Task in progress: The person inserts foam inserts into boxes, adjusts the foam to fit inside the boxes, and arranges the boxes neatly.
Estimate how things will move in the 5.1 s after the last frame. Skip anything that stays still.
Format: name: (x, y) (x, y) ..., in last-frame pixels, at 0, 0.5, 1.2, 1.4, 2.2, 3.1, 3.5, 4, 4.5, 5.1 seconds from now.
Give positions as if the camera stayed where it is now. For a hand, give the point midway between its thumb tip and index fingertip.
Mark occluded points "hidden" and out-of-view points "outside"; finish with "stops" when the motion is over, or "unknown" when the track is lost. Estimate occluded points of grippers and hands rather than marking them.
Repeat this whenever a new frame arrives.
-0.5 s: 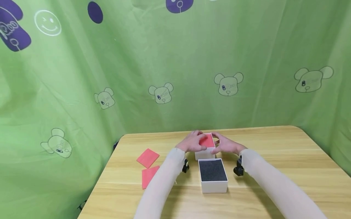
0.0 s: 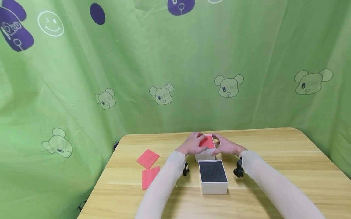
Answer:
left hand: (216, 142) (215, 141) (207, 141) (207, 141) (212, 141) (216, 141) (208, 139) (184, 149) (168, 172) (167, 174)

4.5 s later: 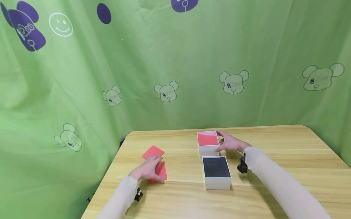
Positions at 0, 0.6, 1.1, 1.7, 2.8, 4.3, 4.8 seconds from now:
red foam sheet: (160, 172) (159, 170) (165, 163) (182, 145) (196, 144) (198, 144) (202, 145)
left hand: (172, 167) (171, 169) (177, 162) (194, 145) (208, 143) (210, 143) (213, 144)

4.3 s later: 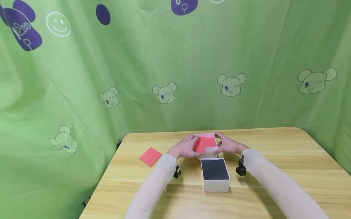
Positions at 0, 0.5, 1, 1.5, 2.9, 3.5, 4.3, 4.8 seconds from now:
red foam sheet: (199, 145) (201, 146) (203, 146) (204, 145) (208, 142) stops
left hand: (208, 145) (211, 146) (212, 146) (213, 144) (216, 141) (218, 140) (220, 141) (222, 140)

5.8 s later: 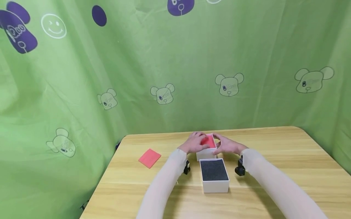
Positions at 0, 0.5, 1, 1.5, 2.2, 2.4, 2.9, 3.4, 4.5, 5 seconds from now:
left hand: (217, 141) (214, 141) (213, 141) (213, 142) (213, 142) (213, 142) (210, 142) (207, 142) (198, 140) (201, 138)

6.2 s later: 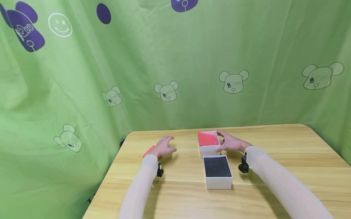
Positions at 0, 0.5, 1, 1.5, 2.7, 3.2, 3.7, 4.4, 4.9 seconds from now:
red foam sheet: (149, 151) (149, 151) (157, 153) (160, 152) (186, 135) (198, 132) (205, 135) (209, 135) (211, 137)
left hand: (184, 143) (171, 150) (167, 152) (169, 152) (194, 135) (206, 133) (213, 136) (217, 137) (218, 137)

